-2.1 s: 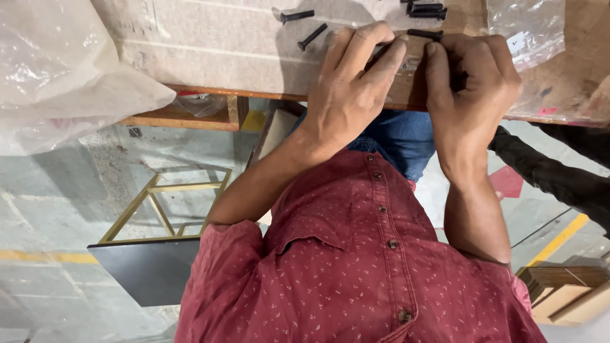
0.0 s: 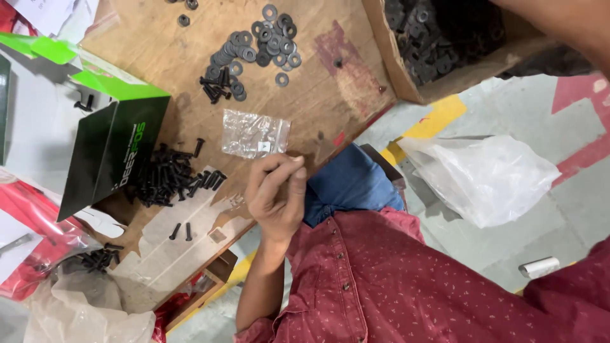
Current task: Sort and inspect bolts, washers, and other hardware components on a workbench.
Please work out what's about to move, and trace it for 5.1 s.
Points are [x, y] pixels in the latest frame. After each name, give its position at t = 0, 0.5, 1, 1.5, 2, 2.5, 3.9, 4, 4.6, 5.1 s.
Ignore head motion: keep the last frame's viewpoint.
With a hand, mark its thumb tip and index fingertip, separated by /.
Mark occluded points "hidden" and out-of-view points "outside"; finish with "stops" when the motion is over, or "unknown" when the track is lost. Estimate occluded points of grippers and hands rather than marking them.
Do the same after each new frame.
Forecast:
black bolt: hidden hidden hidden hidden [194, 243] [200, 238] [205, 228] [204, 229] [202, 233] [202, 236]
left hand: [300, 168]/[295, 161] [284, 173]/[278, 165] [259, 206]/[198, 226] [208, 266]/[188, 272] [140, 216]/[130, 209] [141, 212]/[115, 215] [191, 239]/[181, 231] [191, 241]/[180, 232] [187, 249]/[178, 239] [195, 247]/[182, 244]

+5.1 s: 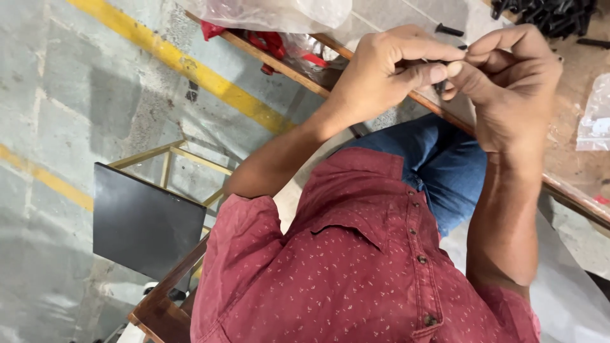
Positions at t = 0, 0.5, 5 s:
left hand: [446, 68]/[459, 52] outside [526, 161]/[543, 157]

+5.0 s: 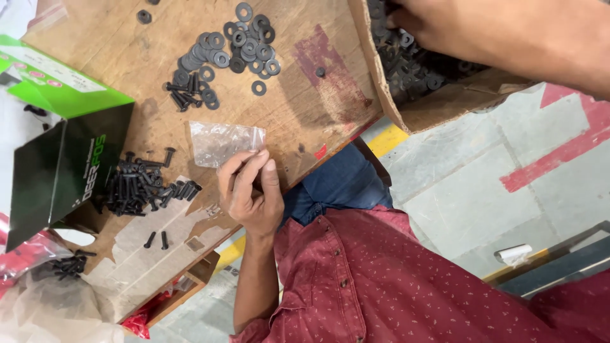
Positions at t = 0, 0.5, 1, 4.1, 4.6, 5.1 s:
red fabric pouch: hidden hidden hidden outside outside [198, 43]
left hand: [270, 160]/[263, 153] [268, 162]/[261, 154] [266, 161]/[258, 155] outside [243, 17]/[242, 1] [214, 132]/[206, 106]

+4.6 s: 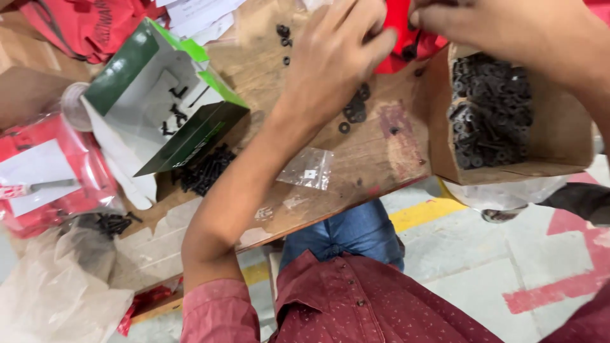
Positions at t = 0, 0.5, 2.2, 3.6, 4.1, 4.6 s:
red fabric pouch: [405, 34] [346, 53] [362, 34] hidden hidden hidden
left hand: [373, 49]/[379, 40] [324, 110]/[337, 87] [410, 50]/[416, 39] [351, 142]/[381, 133] [351, 138]/[387, 133] [349, 143]/[381, 136]
right hand: [423, 21]/[431, 11] [368, 62]/[369, 51] unknown

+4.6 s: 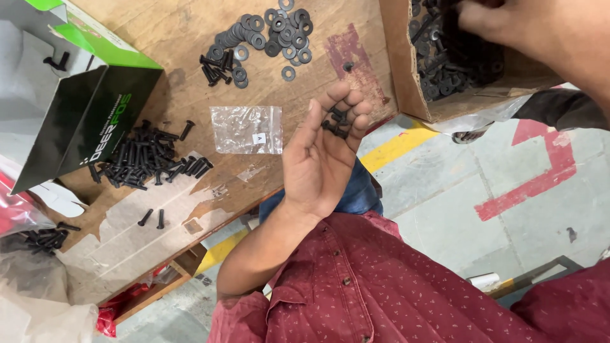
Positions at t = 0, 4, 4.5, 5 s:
handful of short black bolts: [336, 122] [354, 111] [359, 110] [371, 114]
left hand: [309, 104]/[345, 89] [328, 91]/[362, 78] [333, 90]/[366, 80] [347, 89]/[388, 69]

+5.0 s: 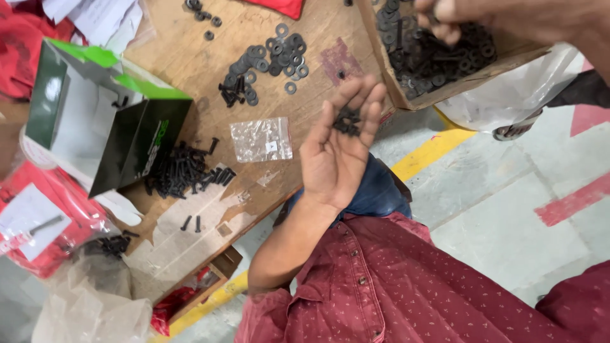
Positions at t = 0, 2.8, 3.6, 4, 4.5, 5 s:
handful of short black bolts: [347, 121] [328, 122] [340, 109] [339, 112] [323, 133] [299, 156]
left hand: [322, 103]/[356, 83] [308, 107]/[324, 101] [312, 98]/[339, 90] [311, 102]/[336, 93] [304, 119]/[324, 111] [285, 130]/[299, 141]

